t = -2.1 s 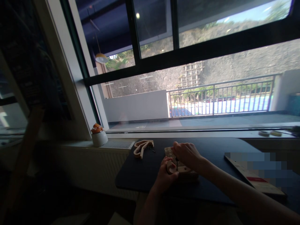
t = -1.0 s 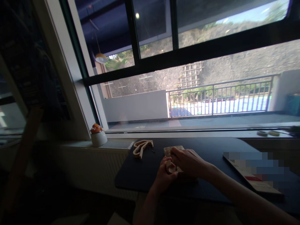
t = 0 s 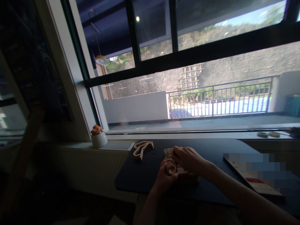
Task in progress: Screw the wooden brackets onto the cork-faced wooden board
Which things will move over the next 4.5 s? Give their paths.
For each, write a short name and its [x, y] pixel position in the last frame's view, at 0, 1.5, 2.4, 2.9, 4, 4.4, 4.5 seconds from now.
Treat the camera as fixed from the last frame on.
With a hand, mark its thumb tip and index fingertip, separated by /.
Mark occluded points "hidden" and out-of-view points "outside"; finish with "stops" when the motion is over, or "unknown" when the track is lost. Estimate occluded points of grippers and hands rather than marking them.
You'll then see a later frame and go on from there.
left hand: [176, 175]/[174, 167] [176, 175]/[174, 165] [176, 176]/[174, 168] [177, 175]/[174, 161] stops

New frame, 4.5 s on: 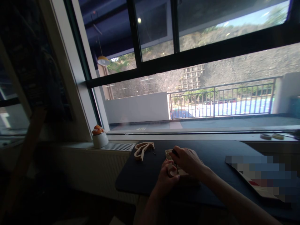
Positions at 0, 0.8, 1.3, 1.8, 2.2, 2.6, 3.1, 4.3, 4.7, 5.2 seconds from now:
right hand: [172, 152]/[175, 156] [170, 154]/[169, 153] [172, 154]/[168, 151] [173, 151]/[171, 153] [172, 158]/[166, 153] [173, 153]/[170, 151] [172, 156]/[167, 153] [172, 154]/[171, 155] [174, 151]/[176, 155] [172, 150]/[174, 152]

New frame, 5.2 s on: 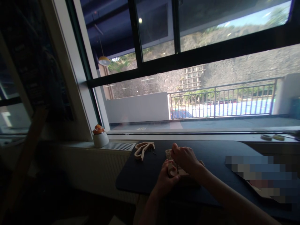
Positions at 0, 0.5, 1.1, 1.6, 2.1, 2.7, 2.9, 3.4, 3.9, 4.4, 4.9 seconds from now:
left hand: [178, 178]/[173, 163] [178, 178]/[174, 163] [178, 178]/[174, 163] [178, 178]/[174, 163] [178, 178]/[174, 163] [178, 177]/[173, 163] [178, 178]/[175, 165] [177, 178]/[175, 167] [174, 178]/[175, 168] [175, 175]/[175, 169] [175, 175]/[175, 166]

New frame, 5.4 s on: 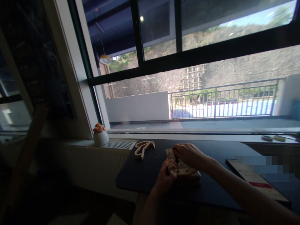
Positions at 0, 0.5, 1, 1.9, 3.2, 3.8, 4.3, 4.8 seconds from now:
right hand: [173, 150]/[175, 154] [172, 148]/[175, 152] [174, 151]/[175, 154] [172, 151]/[175, 153] [174, 153]/[174, 154] [175, 150]/[180, 153] [174, 157]/[174, 156] [176, 153]/[176, 154]

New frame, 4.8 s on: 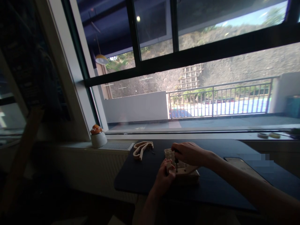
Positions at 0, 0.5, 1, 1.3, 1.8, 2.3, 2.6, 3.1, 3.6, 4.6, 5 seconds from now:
curved wooden bracket: [181, 171] [182, 171] [182, 171] [183, 171] [185, 173] [183, 171] [183, 171] [183, 171] [181, 170] [172, 171] [173, 175]
black-handled screwdriver: [177, 159] [177, 159] [177, 158] [180, 156] [207, 154] hidden hidden hidden hidden [180, 180] [188, 158]
left hand: [174, 174]/[175, 168] [174, 174]/[175, 168] [175, 174]/[174, 167] [172, 177]/[171, 166] [179, 184]/[174, 165] [179, 184]/[174, 165] [179, 184]/[174, 167] [178, 184]/[174, 164] [174, 171]/[173, 162] [162, 157]/[168, 158] [162, 158]/[171, 158]
right hand: [175, 152]/[175, 154] [171, 151]/[177, 153] [172, 153]/[176, 154] [175, 149]/[180, 153] [190, 134]/[193, 138] [191, 166]/[193, 168] [193, 167]/[192, 165] [193, 166]/[193, 166] [185, 165]/[188, 166] [179, 181]/[176, 179] [183, 162]/[178, 159]

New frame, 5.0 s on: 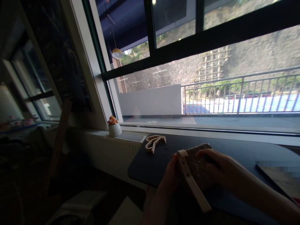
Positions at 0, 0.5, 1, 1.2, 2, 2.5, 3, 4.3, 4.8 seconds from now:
black-handled screwdriver: [210, 160] [211, 164] [201, 163] [209, 159] [187, 156] hidden hidden hidden hidden
right hand: [203, 163]/[195, 160] [202, 166]/[198, 163] [195, 166]/[190, 163] [199, 158]/[195, 156] [178, 155]/[178, 153] [196, 157]/[192, 156] [192, 160]/[190, 160] [186, 157]/[190, 160] [191, 160]/[187, 162]

